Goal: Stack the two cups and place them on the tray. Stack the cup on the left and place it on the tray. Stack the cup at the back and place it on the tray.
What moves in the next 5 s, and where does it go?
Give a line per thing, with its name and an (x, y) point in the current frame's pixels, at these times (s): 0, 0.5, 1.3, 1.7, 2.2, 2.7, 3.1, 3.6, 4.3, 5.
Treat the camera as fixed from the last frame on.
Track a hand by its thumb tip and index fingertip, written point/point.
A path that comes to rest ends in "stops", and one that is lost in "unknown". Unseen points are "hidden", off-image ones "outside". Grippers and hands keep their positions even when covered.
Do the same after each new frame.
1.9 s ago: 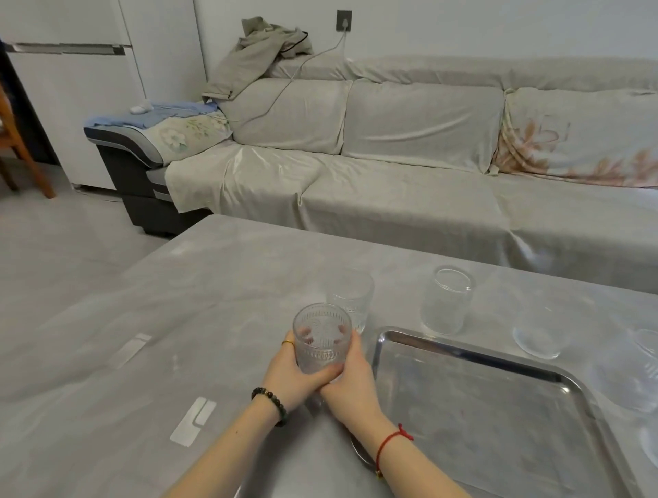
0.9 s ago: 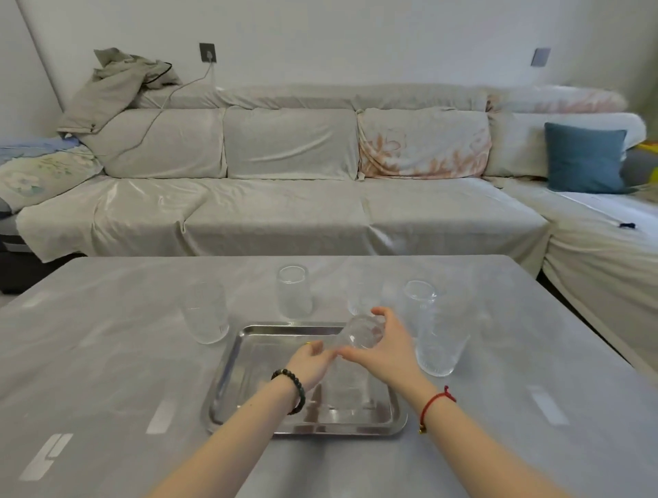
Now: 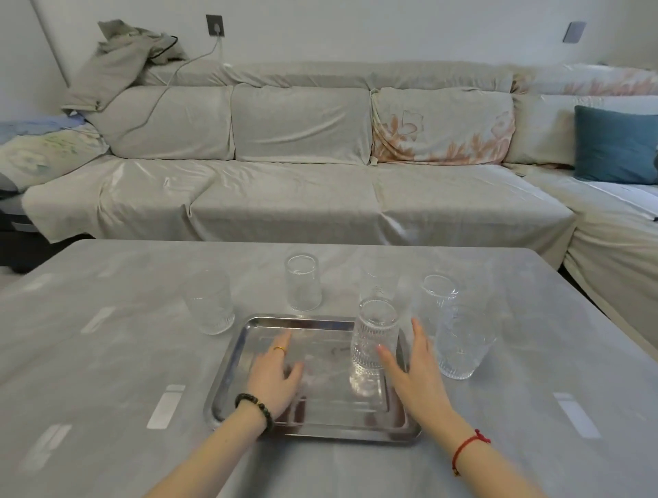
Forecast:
clear ribbed glass cup: (210, 302) (210, 302) (210, 302) (204, 295) (284, 312) (318, 339) (320, 333) stops
clear ribbed glass cup: (303, 281) (303, 281) (303, 281) (303, 281) (303, 281) (303, 281) (303, 281) (303, 281) (303, 281) (291, 257)
left hand: (301, 357)/(289, 323) (238, 406)/(218, 375) (215, 304)/(184, 282) (225, 299)/(192, 283) (255, 297)/(288, 327) (300, 329)/(303, 318) (309, 335)/(302, 312) (319, 356)/(307, 324) (288, 275)/(272, 251) (301, 276)/(285, 250)
right hand: (375, 346)/(411, 311) (395, 408)/(415, 374) (195, 323)/(223, 280) (190, 317)/(212, 277) (257, 328)/(293, 285) (295, 341)/(334, 303) (315, 347)/(343, 313) (317, 377)/(339, 333) (302, 269)/(320, 240) (278, 271)/(295, 244)

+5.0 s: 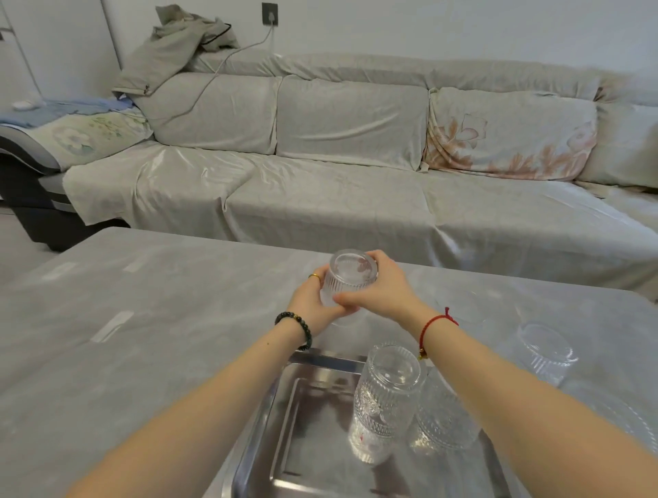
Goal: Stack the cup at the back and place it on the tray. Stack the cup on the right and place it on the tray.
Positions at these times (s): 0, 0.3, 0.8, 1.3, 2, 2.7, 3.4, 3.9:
clear ribbed glass cup: (349, 279) (330, 286) (307, 374) stops
clear ribbed glass cup: (451, 324) (451, 324) (451, 324) (451, 324) (451, 324) (451, 324) (527, 307) (303, 457)
left hand: (359, 304)/(338, 266) (342, 318)/(321, 270) (320, 396)/(303, 346) (293, 398)/(254, 350) (256, 463)/(251, 411) outside/(238, 413) outside/(241, 411) outside/(236, 407)
right hand: (332, 295)/(355, 262) (308, 308)/(339, 266) (288, 388)/(323, 325) (288, 398)/(341, 341) (372, 388)/(375, 356) (432, 330)/(476, 290) (566, 253)/(482, 264) outside/(326, 417)

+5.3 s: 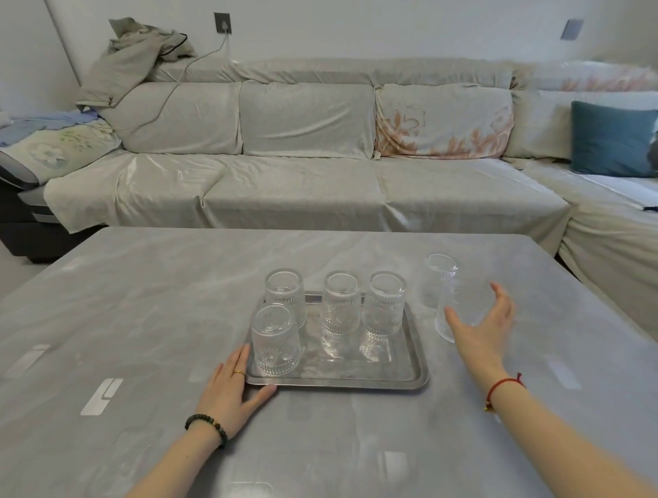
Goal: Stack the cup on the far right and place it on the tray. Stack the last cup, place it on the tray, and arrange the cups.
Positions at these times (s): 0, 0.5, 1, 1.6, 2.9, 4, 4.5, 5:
clear ribbed glass cup: (463, 312) (464, 314) (373, 325) (332, 339) stops
clear ribbed glass cup: (438, 279) (438, 279) (438, 279) (438, 279) (440, 272) (390, 337) stops
left hand: (275, 379)/(246, 336) (274, 387)/(249, 339) (358, 369)/(336, 308) (349, 353)/(326, 315) (455, 283)/(426, 260) (396, 349)/(378, 310) (300, 283)/(307, 260) (286, 293)/(266, 270)
right hand: (446, 308)/(489, 284) (439, 319)/(474, 307) (371, 348)/(379, 299) (316, 347)/(325, 299) (434, 290)/(444, 270) (365, 357)/(391, 313) (374, 304)/(395, 263) (333, 295)/(346, 262)

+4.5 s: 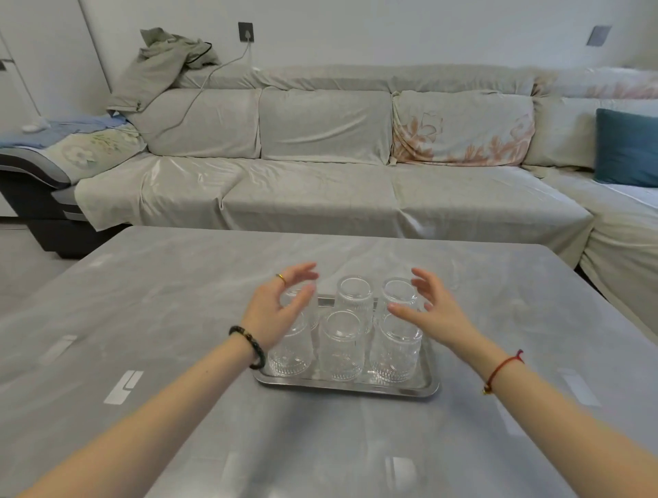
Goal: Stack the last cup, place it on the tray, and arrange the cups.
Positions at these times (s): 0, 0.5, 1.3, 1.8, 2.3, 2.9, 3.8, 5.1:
clear ribbed glass cup: (399, 298) (399, 298) (399, 298) (384, 300) stops
clear ribbed glass cup: (354, 298) (354, 295) (340, 294) stops
left hand: (314, 286)/(321, 263) (299, 295)/(281, 272) (285, 299)/(270, 280) (287, 305)/(275, 289) (286, 347)/(264, 309) (292, 352)/(273, 318) (285, 378)/(263, 337) (282, 387)/(253, 347)
right hand: (385, 309)/(408, 269) (345, 299)/(359, 267) (384, 289)/(396, 259) (373, 301)/(383, 273) (349, 350)/(372, 312) (331, 355)/(358, 326) (370, 365)/(411, 313) (405, 380)/(435, 346)

